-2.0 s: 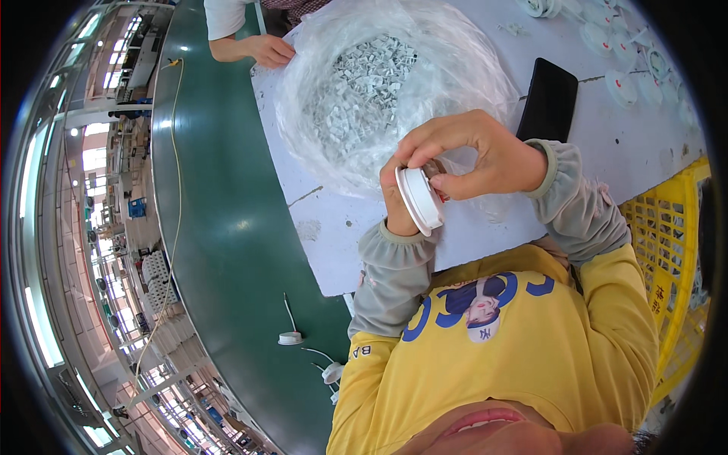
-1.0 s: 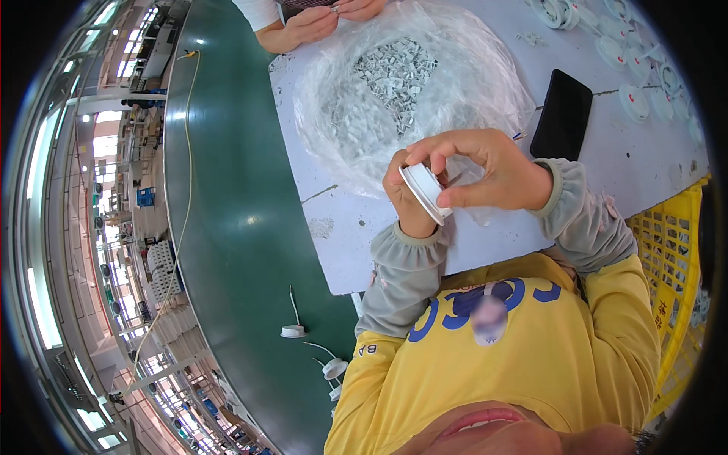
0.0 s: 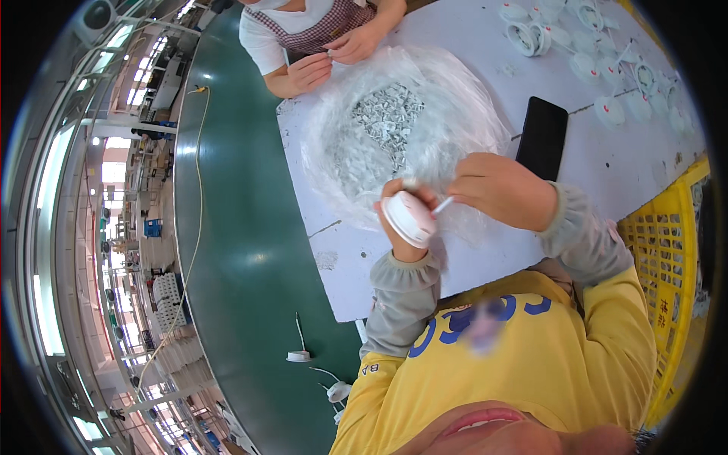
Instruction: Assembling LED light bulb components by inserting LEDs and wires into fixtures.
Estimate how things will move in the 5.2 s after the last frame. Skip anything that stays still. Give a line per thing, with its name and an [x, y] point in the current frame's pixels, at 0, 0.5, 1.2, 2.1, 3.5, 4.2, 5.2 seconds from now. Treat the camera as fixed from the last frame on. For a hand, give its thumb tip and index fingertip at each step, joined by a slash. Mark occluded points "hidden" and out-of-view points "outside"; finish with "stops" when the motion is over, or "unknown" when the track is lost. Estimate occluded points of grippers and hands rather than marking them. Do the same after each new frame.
round white LED fixture with wire: [298, 356] [298, 356] [298, 356] [284, 327] [390, 183] [370, 226] [430, 189]
small white plastic clip: hidden hidden hidden [413, 99] [447, 149] [463, 98] [437, 152]
left hand: [373, 205]/[406, 184] [403, 197]/[424, 188] [306, 279]/[304, 274] [291, 320]/[284, 321] [398, 186]/[395, 157] [384, 214]/[388, 215] [437, 186]/[428, 175]

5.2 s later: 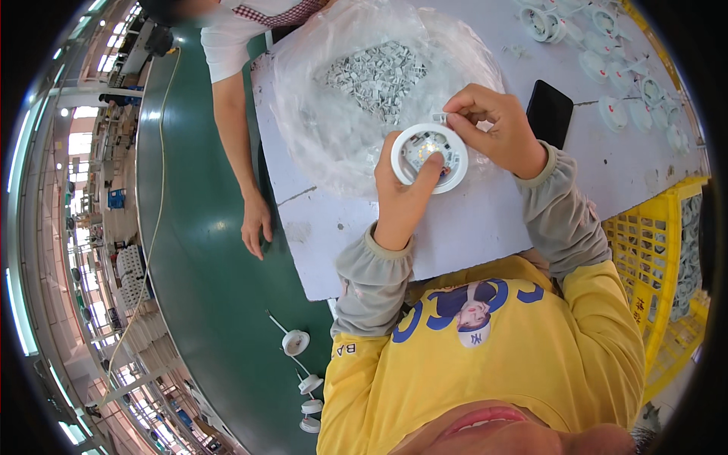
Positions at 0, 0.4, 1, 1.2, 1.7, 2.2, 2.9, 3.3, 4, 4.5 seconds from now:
round white LED fixture with wire: [429, 158] [438, 167] [440, 172] [438, 171] [440, 176] [448, 171] [444, 170] [440, 173] [443, 171] [445, 170]
small white plastic clip: [439, 118] [448, 127] [440, 133] [439, 132] hidden hidden hidden hidden hidden hidden
left hand: [435, 156]/[425, 143] [448, 155]/[437, 140] [449, 162]/[441, 149] [448, 160]/[439, 150] [451, 166]/[448, 153] [454, 164]/[451, 151] [418, 151]/[446, 148] [416, 147]/[444, 152] [418, 146]/[440, 152] [421, 144]/[447, 149]
right hand: [451, 122]/[451, 114] [454, 135]/[451, 126] [457, 138]/[449, 132] [457, 137]/[448, 129] [462, 155]/[447, 135] [461, 160]/[452, 134] [456, 157]/[451, 132] [452, 157]/[451, 135] [452, 156]/[449, 131] [460, 155]/[452, 130]

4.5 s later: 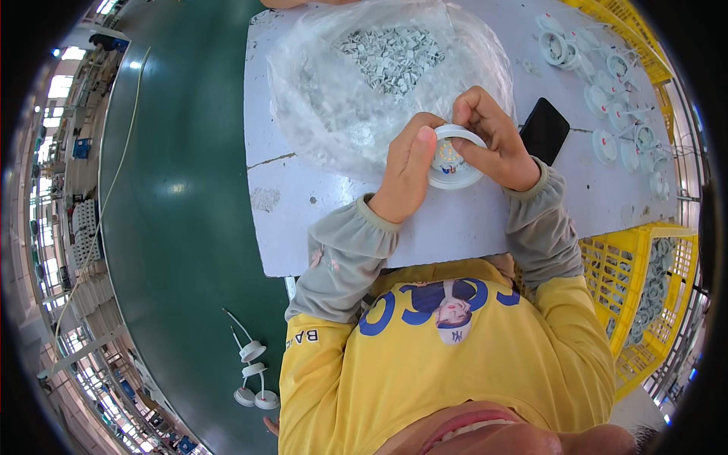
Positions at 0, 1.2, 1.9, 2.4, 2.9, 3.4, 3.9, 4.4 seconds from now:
round white LED fixture with wire: [454, 157] [415, 183] [409, 164] [411, 179] [391, 174] hidden hidden hidden
left hand: [427, 126]/[449, 138] [386, 145]/[435, 154] [371, 126]/[422, 132] [403, 145]/[422, 146] [353, 134]/[387, 138] [424, 148]/[432, 143] [381, 138]/[384, 132] [223, 357]/[217, 358]
right hand: [461, 147]/[460, 121] [451, 177]/[428, 149] [436, 186]/[444, 155] [449, 177]/[446, 161] [432, 173]/[425, 157] [545, 170]/[550, 165] [534, 118]/[520, 102] [281, 232]/[251, 241]

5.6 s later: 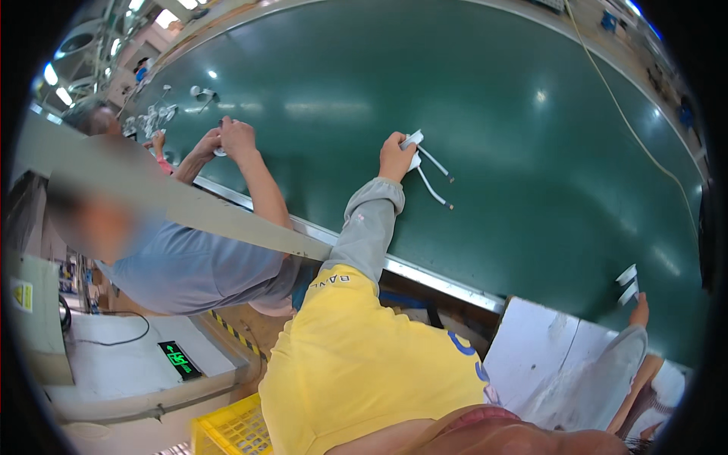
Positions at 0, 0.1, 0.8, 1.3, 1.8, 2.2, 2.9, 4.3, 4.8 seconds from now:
round white LED fixture with wire: [412, 140] [419, 142] [520, 196] [555, 205] [641, 318] outside outside [537, 445] [522, 447]
round white LED fixture with wire: [412, 162] [420, 164] [521, 228] [549, 271] stops
round white LED fixture with wire: [626, 274] [632, 280] [655, 325] stops
round white LED fixture with wire: [628, 293] [631, 297] [655, 323] stops
small white plastic clip: hidden hidden hidden hidden hidden hidden hidden [567, 437] outside
left hand: [412, 145]/[404, 139] [427, 148]/[421, 145] [519, 196]/[520, 197] [550, 209]/[553, 201] [630, 315]/[639, 314] [577, 439]/[561, 448] [539, 454]/[557, 447] [539, 445]/[543, 444] [525, 448]/[526, 448]
right hand: [639, 300]/[638, 290] [643, 312]/[643, 303] [515, 239]/[530, 209] [534, 261]/[536, 251] [586, 392]/[591, 388] outside [525, 454]/[539, 451] [563, 440]/[563, 439] outside

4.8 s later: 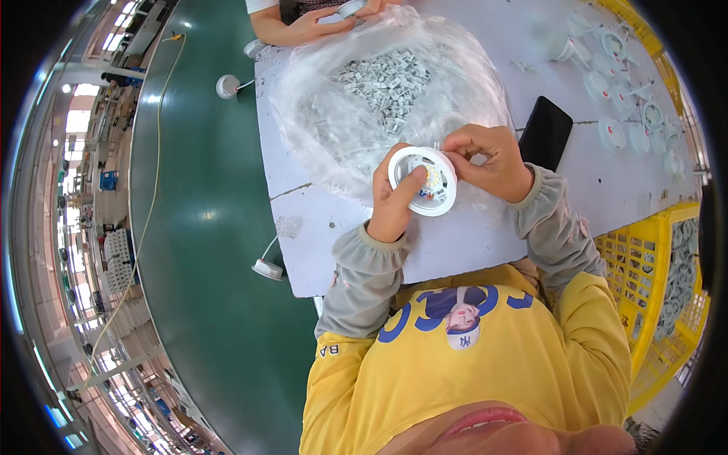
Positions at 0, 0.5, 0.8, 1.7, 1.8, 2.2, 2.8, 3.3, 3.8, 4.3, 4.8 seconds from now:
round white LED fixture with wire: [422, 181] [419, 197] [420, 194] [436, 191] [441, 195] [439, 174] [444, 177] [449, 179] stops
left hand: [423, 170]/[425, 161] [410, 182]/[423, 174] [416, 185]/[425, 169] [433, 181]/[440, 172] [438, 183]/[443, 174] [439, 164]/[443, 156] [439, 164]/[436, 152] [447, 164]/[444, 151] [447, 163]/[441, 151] [440, 163]/[440, 156] [425, 152]/[437, 156]
right hand: [448, 157]/[447, 151] [456, 168]/[454, 166] [455, 171]/[453, 166] [449, 164]/[438, 159] [454, 164]/[444, 162] [455, 140]/[451, 138] [457, 147]/[455, 153] [460, 149]/[452, 151] [454, 170]/[455, 161] stops

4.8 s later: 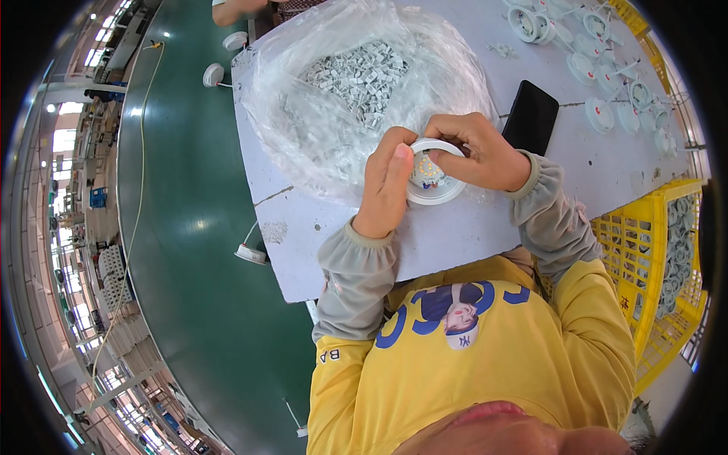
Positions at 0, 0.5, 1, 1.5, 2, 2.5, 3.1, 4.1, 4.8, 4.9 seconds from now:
left hand: [405, 145]/[419, 148] [407, 140]/[422, 146] [406, 140]/[423, 144] [410, 140]/[429, 146] [413, 143]/[428, 149] [403, 139]/[422, 149] [396, 150]/[415, 160] [405, 144]/[422, 150] [423, 157]/[423, 153] [424, 161]/[424, 157]
right hand: [437, 160]/[438, 152] [440, 156]/[443, 150] [441, 156]/[444, 149] [444, 156]/[449, 147] [446, 154]/[449, 150] [445, 141]/[447, 148] [441, 160]/[429, 146] [376, 78]/[373, 76] [430, 121]/[422, 105] [445, 128]/[432, 112]

